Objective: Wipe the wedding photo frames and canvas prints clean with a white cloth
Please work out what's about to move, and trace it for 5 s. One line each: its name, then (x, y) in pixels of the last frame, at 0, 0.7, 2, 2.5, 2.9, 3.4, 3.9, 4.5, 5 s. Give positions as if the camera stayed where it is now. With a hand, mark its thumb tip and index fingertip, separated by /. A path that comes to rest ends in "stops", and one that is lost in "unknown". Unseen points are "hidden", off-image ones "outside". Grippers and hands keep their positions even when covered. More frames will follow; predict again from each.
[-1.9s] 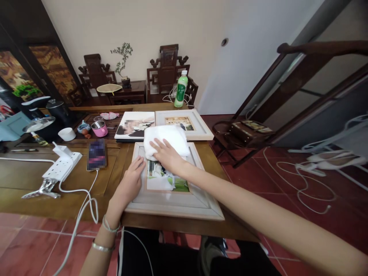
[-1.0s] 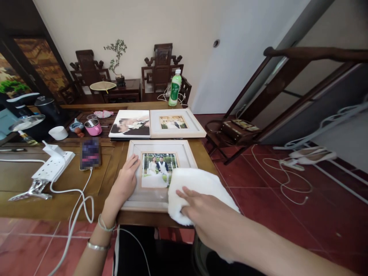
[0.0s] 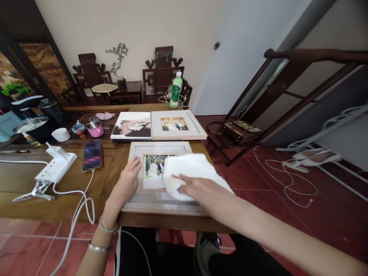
white folded cloth: (193, 175) (188, 190) (165, 150) (168, 174) (161, 168) (214, 185) (152, 144) (200, 155) (187, 170)
left hand: (132, 176)/(144, 163) (133, 175)/(144, 163) (134, 173)/(143, 160) (138, 168)/(140, 157) (136, 166)/(138, 155) (141, 172)/(146, 163) (132, 176)/(147, 168) (132, 175)/(145, 166) (134, 175)/(145, 163)
right hand: (195, 192)/(181, 198) (192, 208)/(178, 217) (157, 168)/(152, 168) (167, 191)/(150, 189) (143, 189)/(141, 189) (203, 205)/(194, 212) (146, 158)/(142, 159) (204, 169)/(190, 172) (182, 188)/(167, 185)

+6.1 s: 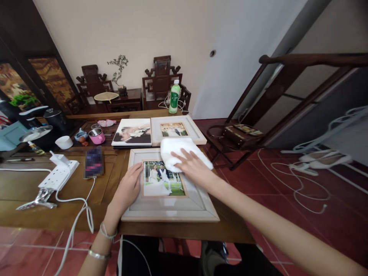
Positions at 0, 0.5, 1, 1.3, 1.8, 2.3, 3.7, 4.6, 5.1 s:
white folded cloth: (183, 153) (194, 196) (179, 152) (193, 184) (182, 156) (188, 194) (172, 162) (203, 200) (199, 161)
right hand: (185, 166)/(176, 165) (199, 223)/(174, 218) (174, 167)/(166, 165) (196, 208)/(177, 207) (177, 169)/(164, 163) (194, 220)/(174, 223) (174, 179)/(156, 176) (191, 225)/(185, 230) (206, 177)/(189, 178)

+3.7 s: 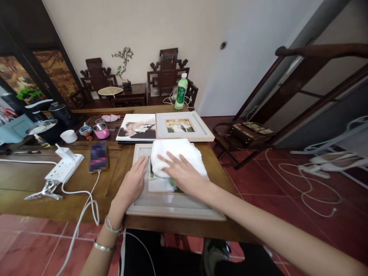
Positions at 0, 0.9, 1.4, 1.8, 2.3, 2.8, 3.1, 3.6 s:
white folded cloth: (178, 158) (209, 198) (207, 158) (155, 146) (204, 148) (216, 218) (197, 157) (185, 195)
left hand: (145, 171)/(149, 158) (145, 171)/(150, 161) (138, 177)/(150, 164) (139, 175)/(152, 164) (138, 175)/(150, 163) (139, 175)/(151, 165) (138, 176)/(151, 165) (141, 173)/(150, 163)
right hand: (179, 175)/(160, 172) (196, 222)/(189, 227) (214, 174)/(195, 175) (156, 159)/(144, 159) (208, 162)/(195, 168) (243, 242)/(213, 249) (197, 172)/(180, 168) (192, 218)/(174, 222)

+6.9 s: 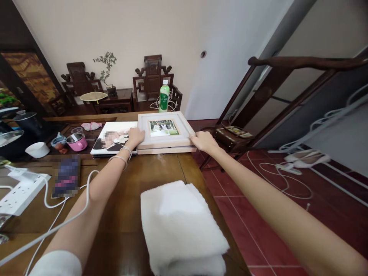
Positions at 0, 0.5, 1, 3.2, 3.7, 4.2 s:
white folded cloth: (181, 228) (181, 228) (181, 228) (179, 221) (184, 226) (182, 225)
white canvas print of bride and groom: (116, 137) (116, 137) (116, 137) (76, 231) (91, 216) (106, 208)
left hand: (145, 131)/(140, 134) (132, 129)/(131, 131) (61, 156)/(61, 156) (28, 220)/(37, 200) (55, 208)/(60, 203) (81, 203)/(83, 194)
right hand: (190, 137)/(193, 141) (190, 137)/(192, 141) (188, 140)/(191, 135) (203, 226)/(209, 227) (212, 241)/(244, 256) (183, 201)/(195, 204)

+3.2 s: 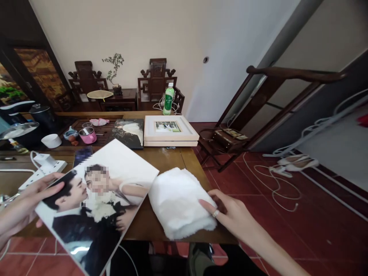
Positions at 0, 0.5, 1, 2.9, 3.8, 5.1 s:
white folded cloth: (182, 202) (186, 204) (184, 205) (168, 182) (172, 184) (181, 183)
white canvas print of bride and groom: (101, 201) (109, 193) (120, 189) (141, 183) stops
left hand: (68, 186)/(67, 176) (83, 182)/(82, 181) (101, 182)/(100, 177) (148, 145)/(151, 139) (155, 199)/(167, 180) (181, 159)/(185, 147)
right hand: (203, 201)/(207, 203) (210, 206)/(234, 218) (187, 181)/(196, 185) unknown

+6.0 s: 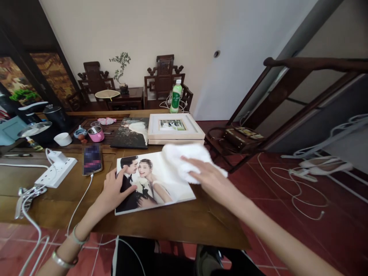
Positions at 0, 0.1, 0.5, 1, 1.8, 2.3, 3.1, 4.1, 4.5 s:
white folded cloth: (191, 161) (188, 169) (187, 165) (187, 173) (178, 156) (187, 202) (187, 201) (186, 208) (180, 157)
left hand: (134, 184)/(127, 166) (135, 183)/(131, 165) (138, 177)/(140, 166) stops
right hand: (208, 177)/(188, 176) (199, 185)/(180, 182) (189, 181)/(174, 175) (191, 190)/(176, 187) (182, 172)/(168, 166) (213, 234)/(187, 232) (204, 230)/(182, 229) (200, 237)/(179, 237) (183, 172)/(171, 168)

